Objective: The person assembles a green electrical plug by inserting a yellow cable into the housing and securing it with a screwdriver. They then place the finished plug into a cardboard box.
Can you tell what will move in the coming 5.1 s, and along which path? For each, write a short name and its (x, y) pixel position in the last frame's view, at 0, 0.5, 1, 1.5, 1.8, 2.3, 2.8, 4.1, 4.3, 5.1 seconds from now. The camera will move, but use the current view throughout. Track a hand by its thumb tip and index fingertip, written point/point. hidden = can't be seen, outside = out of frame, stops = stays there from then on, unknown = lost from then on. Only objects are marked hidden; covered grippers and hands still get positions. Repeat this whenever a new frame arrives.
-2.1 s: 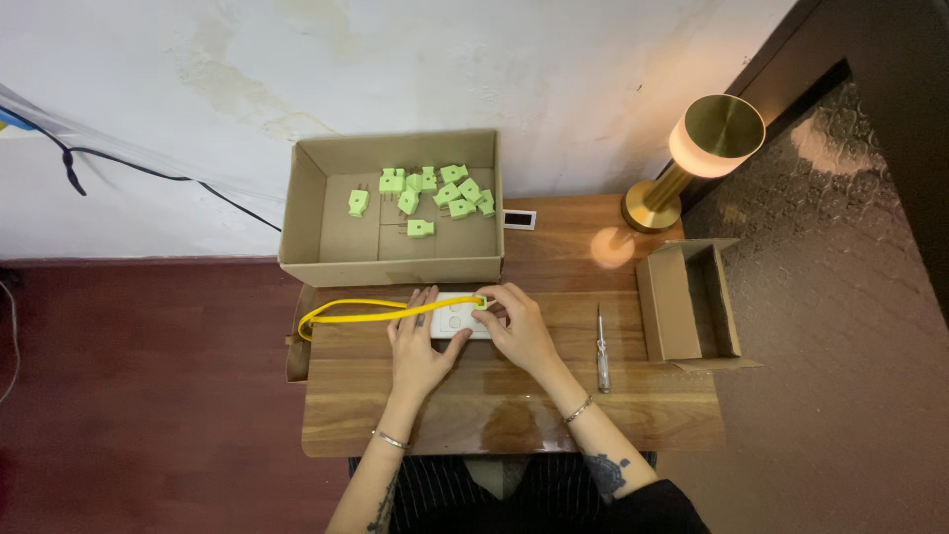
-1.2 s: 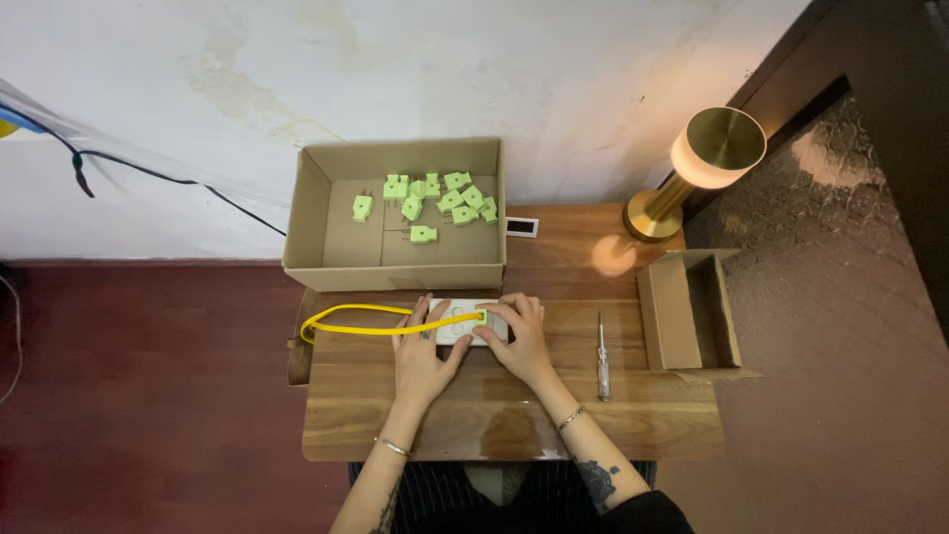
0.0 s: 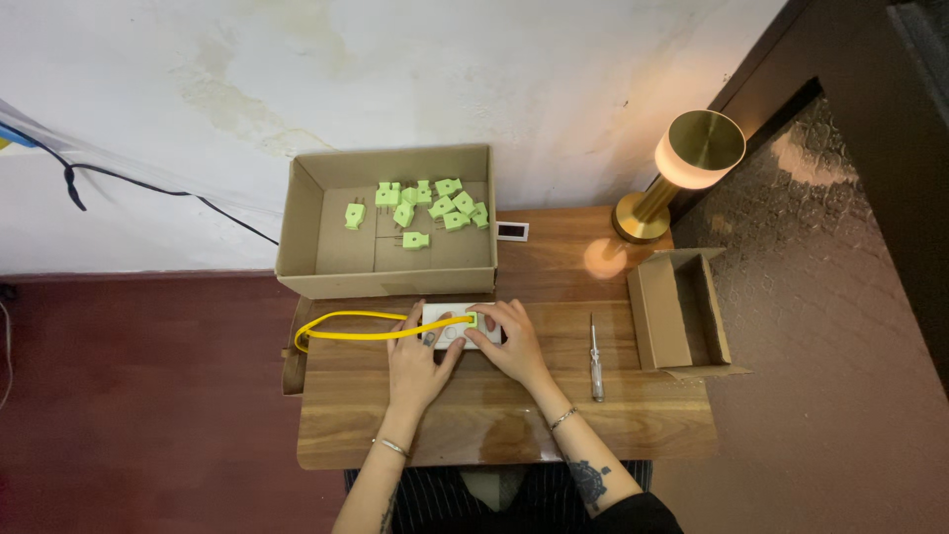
left hand: (464, 341)/(449, 317) (463, 340)/(450, 316) (463, 340)/(450, 315) (458, 338)/(446, 314) (448, 331)/(435, 305) (448, 329)/(430, 299) (448, 329)/(428, 297) (445, 328)/(429, 301) (445, 330)/(429, 301) (453, 336)/(444, 311)

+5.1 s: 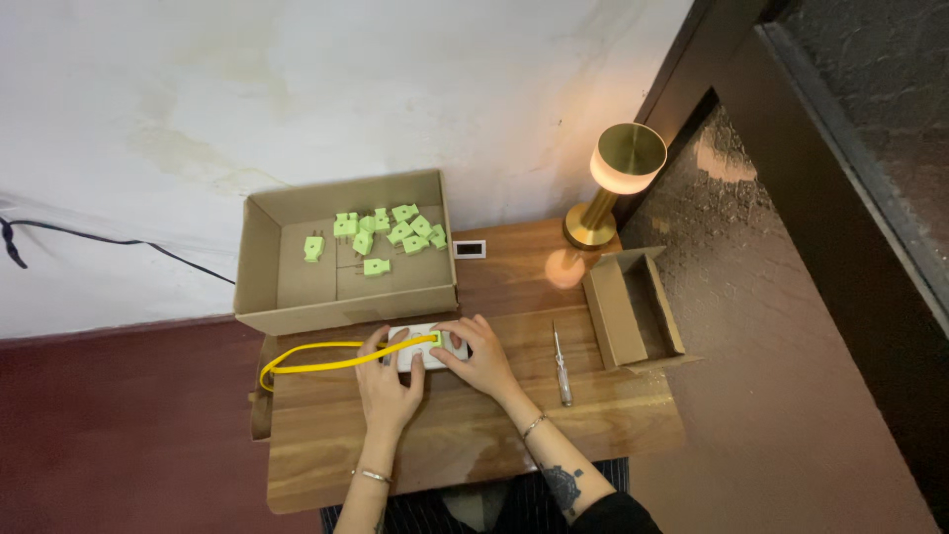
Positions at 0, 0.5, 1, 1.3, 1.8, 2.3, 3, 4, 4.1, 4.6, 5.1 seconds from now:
left hand: (418, 356)/(407, 332) (417, 354)/(409, 334) (417, 355)/(410, 335) (418, 357)/(412, 338) (427, 360)/(419, 338) (429, 361)/(417, 333) (415, 349)/(399, 322) (420, 351)/(401, 316) (421, 351)/(405, 319) (422, 364)/(398, 318) (439, 365)/(389, 317)

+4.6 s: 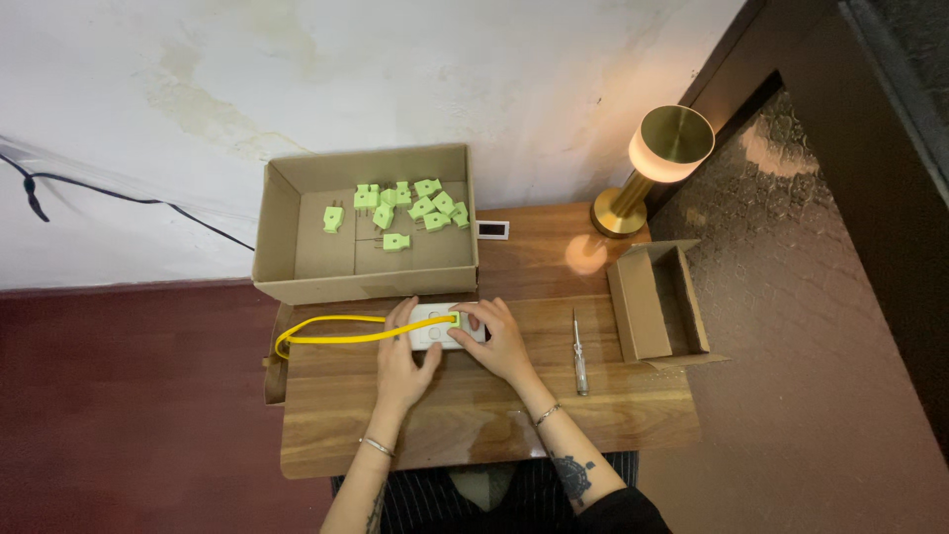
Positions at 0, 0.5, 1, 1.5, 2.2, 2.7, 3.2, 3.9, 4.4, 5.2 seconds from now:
green plug with yellow cable: (454, 319) (454, 320) (455, 321) (455, 319) (453, 318) (454, 315) (443, 348) (523, 372) (518, 368) (530, 357)
left hand: (439, 344)/(417, 296) (456, 347)/(408, 295) (457, 345)/(410, 294) (456, 346)/(414, 295) (457, 345)/(417, 296) (459, 346)/(418, 298) (448, 357)/(417, 300) (489, 430)/(493, 422) (509, 381)/(510, 361) (532, 369)/(523, 347)
right hand: (449, 332)/(452, 311) (447, 338)/(451, 311) (467, 329)/(458, 305) (461, 329)/(454, 301) (447, 330)/(451, 313) (449, 323)/(452, 308) (428, 361)/(429, 338) (509, 382)/(508, 366) (511, 384)/(512, 333) (569, 377)/(585, 354)

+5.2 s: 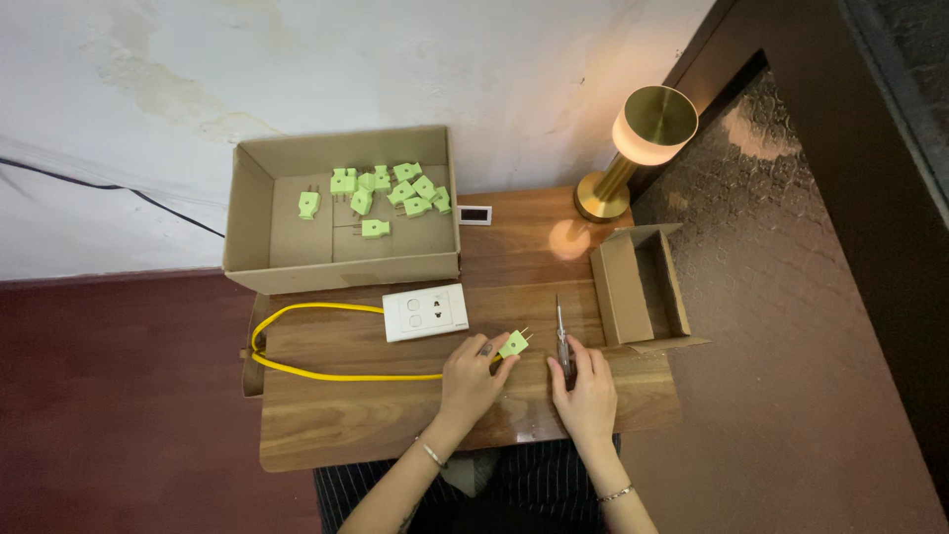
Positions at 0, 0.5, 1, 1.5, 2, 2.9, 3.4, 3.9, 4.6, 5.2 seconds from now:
clear-handled screwdriver: (562, 344) (561, 358) (578, 361) (559, 357) (550, 354) (536, 350) (522, 328) stops
right hand: (552, 363)/(568, 339) (562, 369)/(565, 360) (586, 367)/(590, 361) (564, 364)/(561, 357) (552, 360)/(552, 353) (526, 356)/(533, 346) (513, 330)/(518, 325) (518, 329)/(517, 325) (528, 333)/(508, 327) (538, 321)/(530, 323)

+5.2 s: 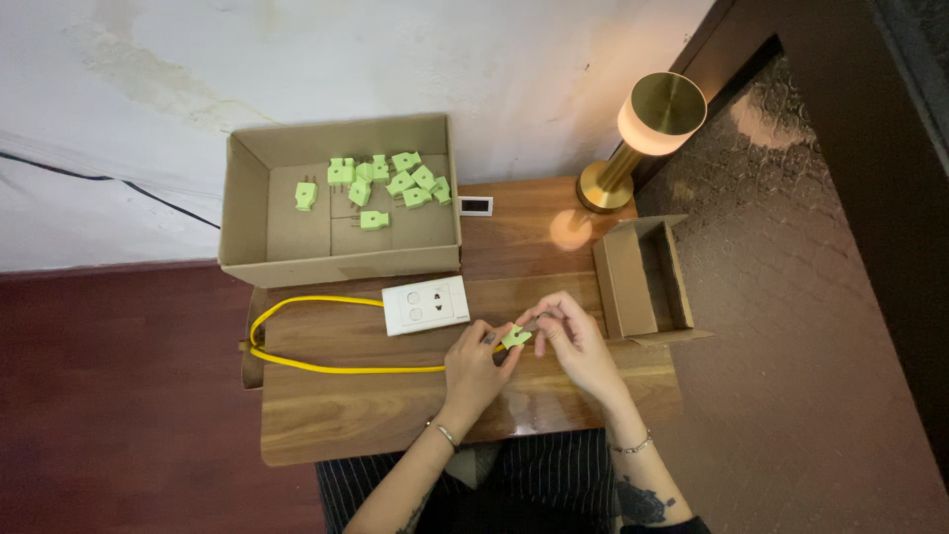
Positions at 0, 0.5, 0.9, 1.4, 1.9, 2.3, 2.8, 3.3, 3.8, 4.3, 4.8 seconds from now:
right hand: (541, 315)/(534, 317) (511, 340)/(515, 313) (531, 321)/(531, 315) (531, 327)/(528, 287) (548, 314)/(537, 310) (549, 320)/(530, 300) (545, 317)/(526, 315) (533, 321)/(522, 309) (535, 319)/(524, 307) (531, 321)/(521, 298) (530, 325)/(542, 316)

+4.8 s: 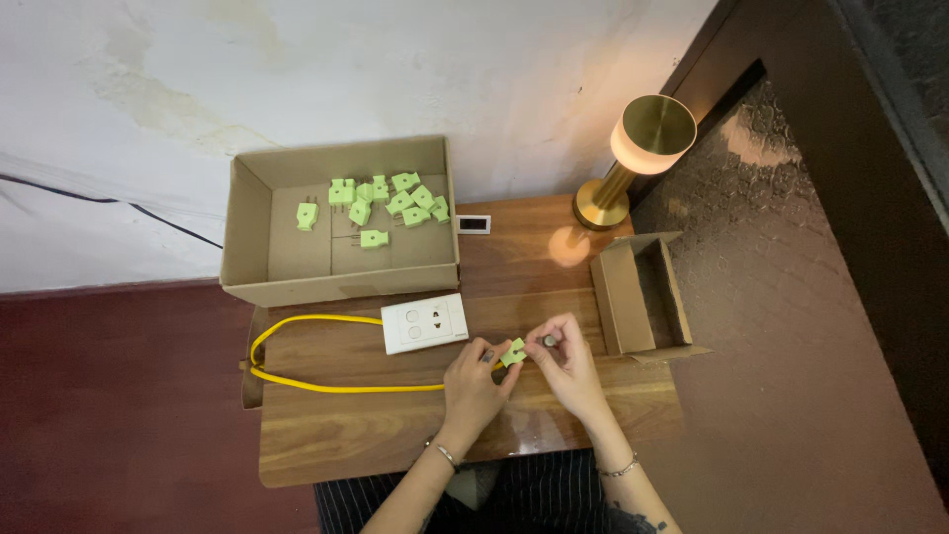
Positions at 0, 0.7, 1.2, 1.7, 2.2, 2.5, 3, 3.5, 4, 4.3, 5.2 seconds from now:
right hand: (528, 343)/(540, 334) (540, 339)/(524, 316) (521, 350)/(530, 342) (537, 340)/(521, 317) (533, 342)/(525, 330) (541, 340)/(525, 316) (527, 345)/(530, 334) (549, 335)/(529, 309) (525, 345)/(530, 340) (521, 347)/(513, 332) (519, 350)/(532, 338)

